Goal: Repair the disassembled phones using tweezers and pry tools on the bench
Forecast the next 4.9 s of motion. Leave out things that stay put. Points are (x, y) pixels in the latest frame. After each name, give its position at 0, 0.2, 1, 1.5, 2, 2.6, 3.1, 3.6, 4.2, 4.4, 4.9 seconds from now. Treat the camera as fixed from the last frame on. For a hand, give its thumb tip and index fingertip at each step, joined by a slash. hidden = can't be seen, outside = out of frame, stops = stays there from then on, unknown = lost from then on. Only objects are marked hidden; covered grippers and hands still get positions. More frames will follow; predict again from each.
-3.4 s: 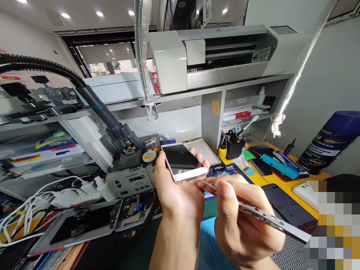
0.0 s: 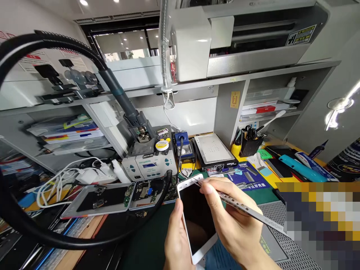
white smartphone: (197, 218) (194, 215) (190, 212) (191, 212) (189, 212) (189, 210) (187, 208) (190, 210) (192, 211) stops
perforated metal tweezers: (239, 205) (235, 212) (221, 226) (223, 225) (226, 214) (223, 207) (217, 210) (219, 211) (225, 217) (226, 217) (235, 234)
left hand: (181, 199)/(190, 192) (178, 200)/(182, 189) (173, 193)/(186, 181) (174, 194)/(188, 184) (176, 194)/(184, 182) (175, 191)/(184, 180) (174, 192)/(183, 186) (177, 189)/(187, 181) (176, 192)/(187, 184) (176, 193)/(186, 183) (176, 195)/(186, 187)
right hand: (207, 191)/(203, 190) (203, 193)/(198, 188) (195, 201)/(189, 198) (198, 198)/(192, 195) (202, 194)/(199, 192) (201, 191)/(196, 192) (199, 196)/(196, 195) (201, 196)/(197, 196) (201, 196)/(194, 196) (201, 196)/(193, 196) (205, 203)/(196, 206)

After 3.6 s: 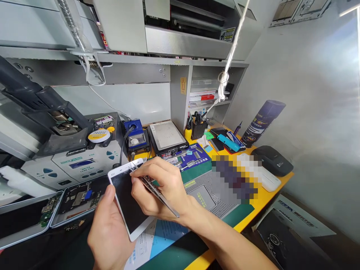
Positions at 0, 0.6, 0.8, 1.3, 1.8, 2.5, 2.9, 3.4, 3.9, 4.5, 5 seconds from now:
perforated metal tweezers: (155, 191) (157, 195) (158, 195) (160, 207) (165, 203) (166, 200) (173, 191) (176, 191) (171, 193) stops
left hand: (113, 183)/(128, 171) (111, 187)/(129, 174) (111, 188)/(129, 174) (110, 190)/(126, 177) (112, 190)/(129, 177) (113, 189)/(128, 177) (113, 189)/(131, 175) (112, 189)/(133, 174) (114, 189)/(133, 176) (115, 190)/(134, 178) (114, 189)/(136, 176)
right hand: (136, 182)/(131, 183) (136, 182)/(125, 184) (136, 182)/(123, 184) (136, 188)/(121, 194) (140, 184)/(126, 190) (139, 184)/(126, 189) (142, 181)/(134, 186) (144, 179)/(135, 182) (140, 181)/(130, 185) (139, 181)/(130, 185) (142, 180)/(133, 184)

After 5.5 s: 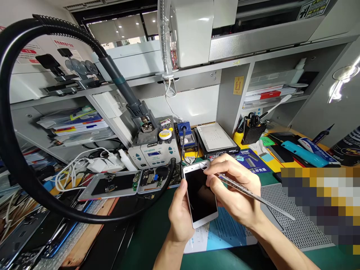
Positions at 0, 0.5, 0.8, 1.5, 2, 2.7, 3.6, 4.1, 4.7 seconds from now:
perforated metal tweezers: (247, 193) (245, 193) (246, 191) (245, 180) (242, 181) (246, 181) stops
left hand: (185, 178)/(199, 172) (185, 178)/(198, 172) (185, 178)/(198, 171) (187, 175)/(198, 164) (188, 175)/(199, 164) (190, 175)/(199, 164) (188, 175)/(202, 166) (190, 175)/(199, 164) (190, 176)/(202, 165)

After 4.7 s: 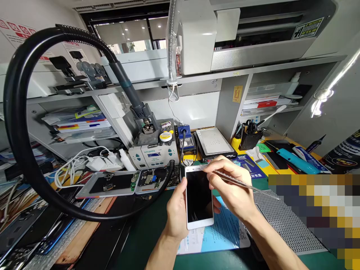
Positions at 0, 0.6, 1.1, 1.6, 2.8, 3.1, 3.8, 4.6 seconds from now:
perforated metal tweezers: (239, 183) (240, 183) (238, 183) (231, 178) (228, 169) (229, 169) stops
left hand: (188, 177)/(200, 168) (188, 178)/(201, 169) (187, 178)/(200, 168) (187, 176)/(200, 168) (187, 174)/(207, 174) (186, 175)/(210, 181) (186, 176)/(212, 185) (185, 176)/(212, 185)

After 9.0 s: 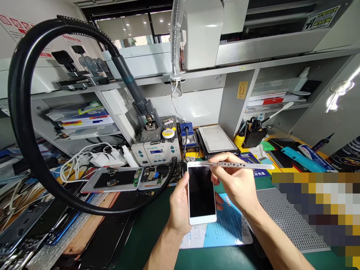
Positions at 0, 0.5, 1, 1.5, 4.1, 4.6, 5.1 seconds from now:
white toothbrush: (278, 113) (278, 113) (278, 113) (278, 113) hidden (219, 174) (223, 173)
left hand: (191, 174)/(210, 171) (191, 172)/(211, 171) (191, 172)/(213, 173) (191, 172)/(213, 174) (187, 171)/(208, 176) (188, 168)/(206, 174) (193, 168)/(210, 179)

